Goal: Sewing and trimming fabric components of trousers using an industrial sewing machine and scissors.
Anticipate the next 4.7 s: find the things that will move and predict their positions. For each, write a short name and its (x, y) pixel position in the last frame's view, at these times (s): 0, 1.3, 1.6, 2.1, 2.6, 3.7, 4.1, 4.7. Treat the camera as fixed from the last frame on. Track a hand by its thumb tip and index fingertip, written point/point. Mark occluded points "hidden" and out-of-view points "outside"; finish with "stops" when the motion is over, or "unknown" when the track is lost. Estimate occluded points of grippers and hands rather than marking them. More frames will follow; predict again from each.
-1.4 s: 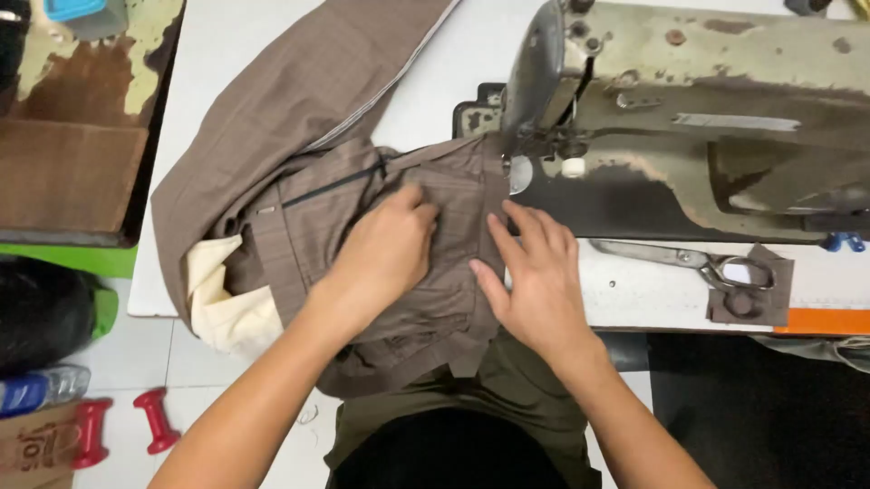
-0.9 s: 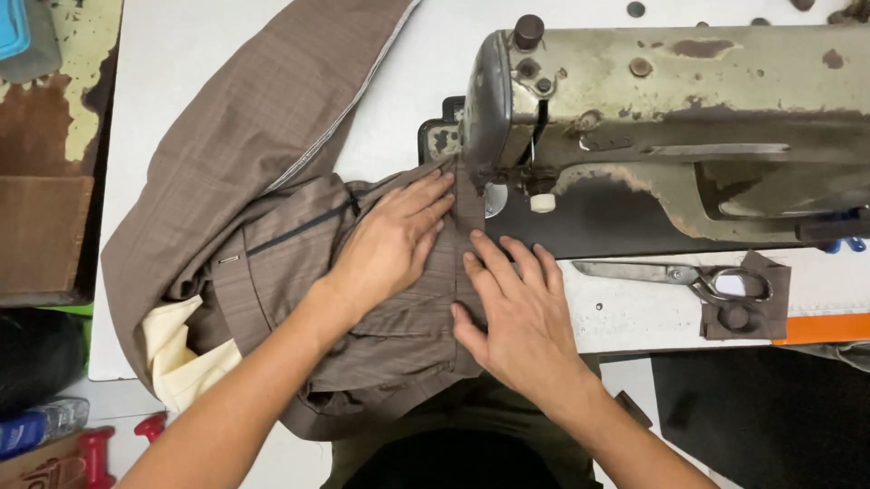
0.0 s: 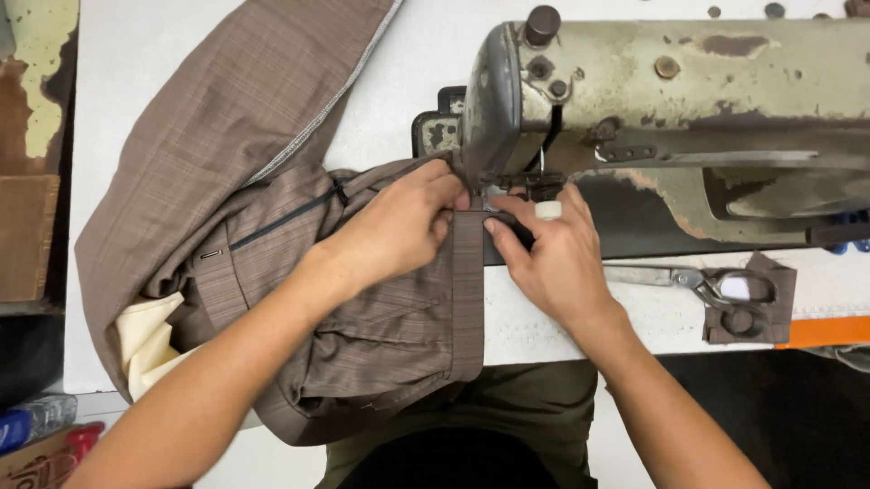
brown checked trousers: (306, 238) (308, 226) (310, 238) (301, 260) (312, 255) (307, 245) (308, 242) (309, 250)
large metal tailor's scissors: (691, 280) (691, 280) (691, 280) (691, 280) (691, 280) (509, 347) (531, 341) (680, 237)
left hand: (452, 215)/(455, 211) (448, 171)/(435, 174) (457, 184)/(430, 199) (440, 244)/(438, 240) (453, 246)/(453, 242) (456, 245)/(461, 239) (457, 246)/(465, 238) (467, 253)/(466, 243)
right hand: (492, 225)/(495, 202) (440, 323)/(463, 259) (445, 345)/(465, 285) (463, 329)/(468, 300) (722, 312)/(708, 274) (504, 389)/(500, 410) (515, 381)/(527, 402) (494, 251)/(489, 236)

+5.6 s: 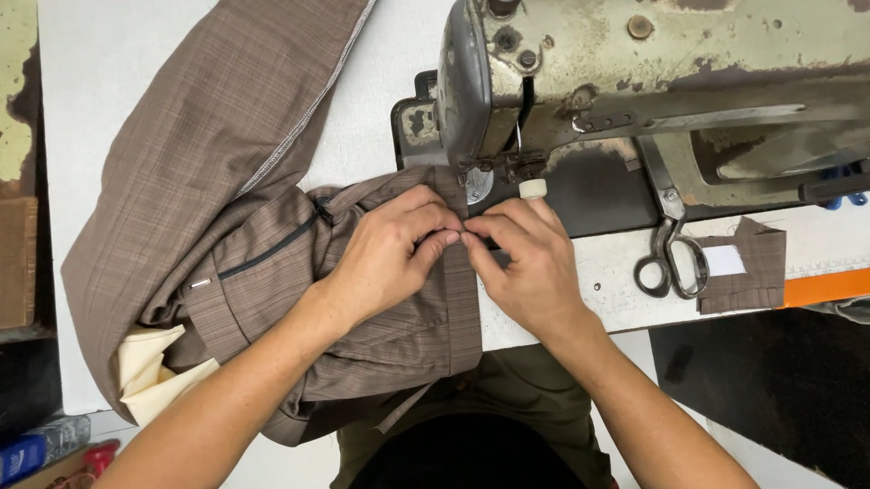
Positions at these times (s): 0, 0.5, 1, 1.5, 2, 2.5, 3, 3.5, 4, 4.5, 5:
left hand: (457, 234)/(460, 229) (459, 236)/(457, 229) (424, 215)/(425, 205) (443, 240)/(444, 236) (450, 238)/(449, 229) (451, 238)/(449, 227) (454, 235)/(452, 230) (452, 233)/(444, 233) (416, 220)/(421, 213) (431, 230)/(434, 226) (432, 233)/(444, 236)

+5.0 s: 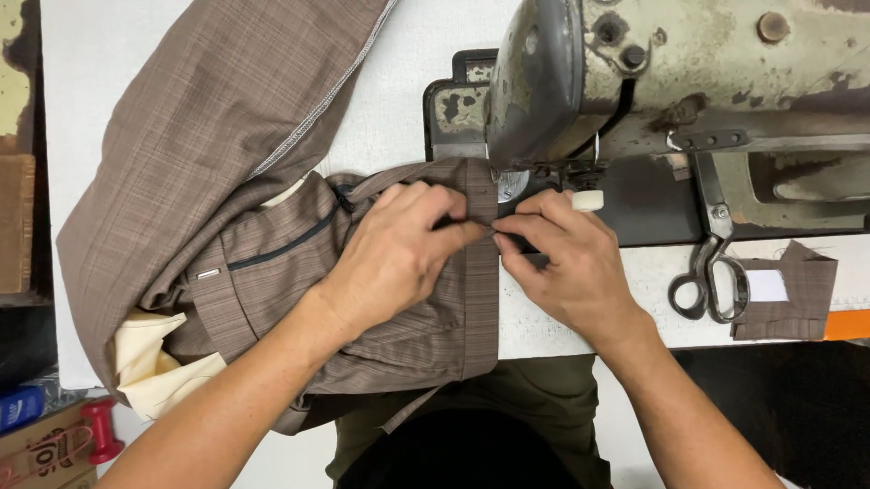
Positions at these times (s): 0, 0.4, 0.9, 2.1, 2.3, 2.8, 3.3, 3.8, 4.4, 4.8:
brown checked trousers: (307, 247) (307, 241) (289, 214) (305, 244) stops
left hand: (462, 235)/(474, 238) (461, 236)/(479, 241) (371, 255)/(391, 231) (480, 237)/(477, 230) (479, 237)/(478, 230) (483, 238)/(482, 232) (480, 232)/(475, 233) (445, 216)/(451, 209) (445, 241)/(485, 228) (473, 240)/(484, 225)
right hand: (499, 231)/(500, 228) (517, 276)/(505, 249) (492, 295)/(488, 262) (496, 232)/(495, 234) (495, 232)/(497, 234) (496, 232)/(495, 236) (497, 288)/(497, 260) (488, 295)/(489, 257) (498, 243)/(494, 213) (497, 234)/(492, 212)

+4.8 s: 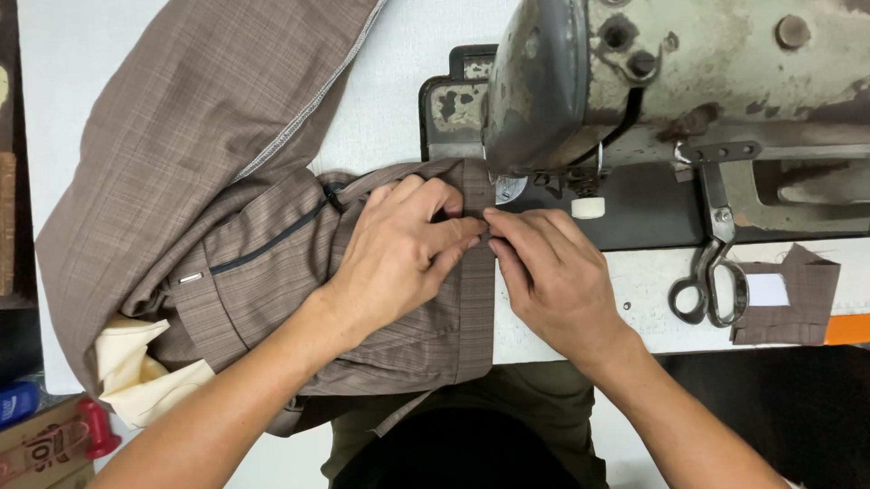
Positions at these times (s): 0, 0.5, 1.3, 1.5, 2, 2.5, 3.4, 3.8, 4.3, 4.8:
brown checked trousers: (299, 250) (300, 247) (297, 249) (299, 251) (298, 243) (312, 217) stops
left hand: (470, 241)/(481, 226) (472, 244)/(480, 228) (482, 244)/(481, 235) (478, 246)/(478, 234) (481, 230)/(473, 229) (486, 184)/(483, 173) stops
right hand: (495, 237)/(490, 214) (477, 309)/(494, 259) (474, 314)/(484, 260) (476, 315)/(485, 262) (513, 180)/(567, 165) (557, 163)/(563, 163) (556, 154)/(570, 190) (556, 150)/(562, 186) (839, 236)/outside (841, 256)/(848, 212)

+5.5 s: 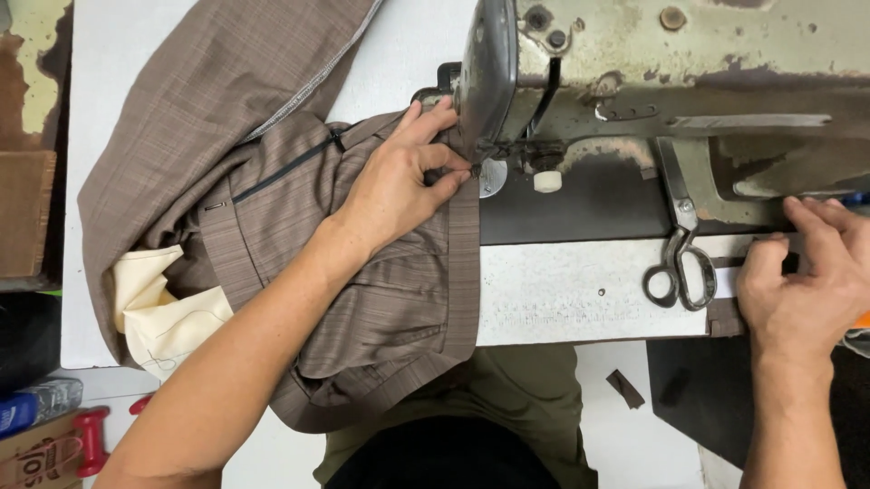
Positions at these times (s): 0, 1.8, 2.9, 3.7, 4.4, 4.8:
brown checked trousers: (310, 206) (314, 203) (153, 278) (305, 185) (308, 260) (309, 230)
left hand: (466, 174)/(468, 172) (451, 106)/(455, 91) (293, 133)/(286, 126) (484, 69)/(477, 60) (393, 209)/(383, 157) (453, 201)/(440, 205)
right hand: (790, 241)/(791, 199) (833, 291)/(864, 288) (381, 143)/(381, 105) (469, 288)/(469, 250) (457, 458)/(456, 448) (484, 404)/(477, 376)

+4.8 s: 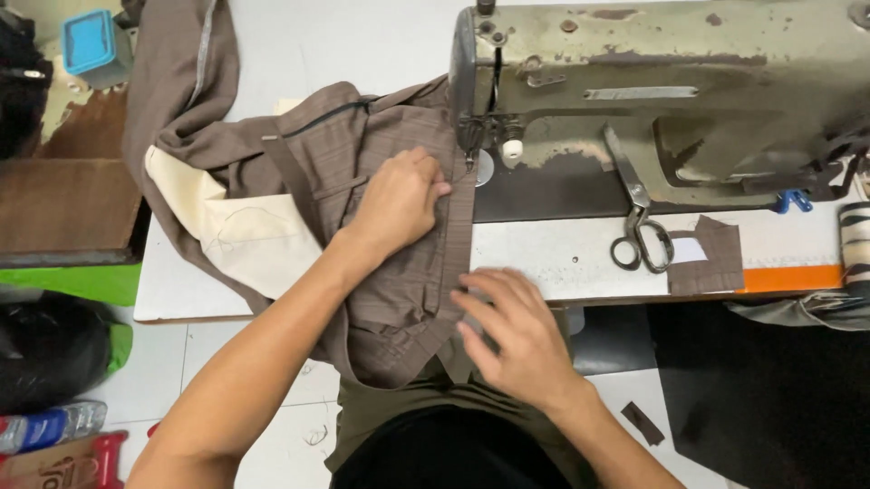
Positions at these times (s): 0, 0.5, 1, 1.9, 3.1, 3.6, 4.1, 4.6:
brown checked trousers: (333, 204) (350, 192) (352, 172) (357, 206) (344, 197) stops
large metal tailor's scissors: (639, 196) (639, 196) (639, 196) (639, 196) (639, 196) (638, 198) (515, 283) (537, 261)
left hand: (444, 185)/(434, 188) (503, 234)/(496, 231) (480, 193)/(459, 125) (444, 178)/(431, 139) (447, 195)/(456, 161) (444, 195)/(456, 190) (461, 201)/(464, 187) (452, 203)/(468, 194)
right hand: (463, 318)/(457, 294) (493, 180)/(490, 177) (514, 197)/(512, 171) (460, 384)/(458, 371) (489, 241)/(492, 202) (624, 243)/(634, 205) (527, 306)/(519, 281) (526, 287)/(537, 255)

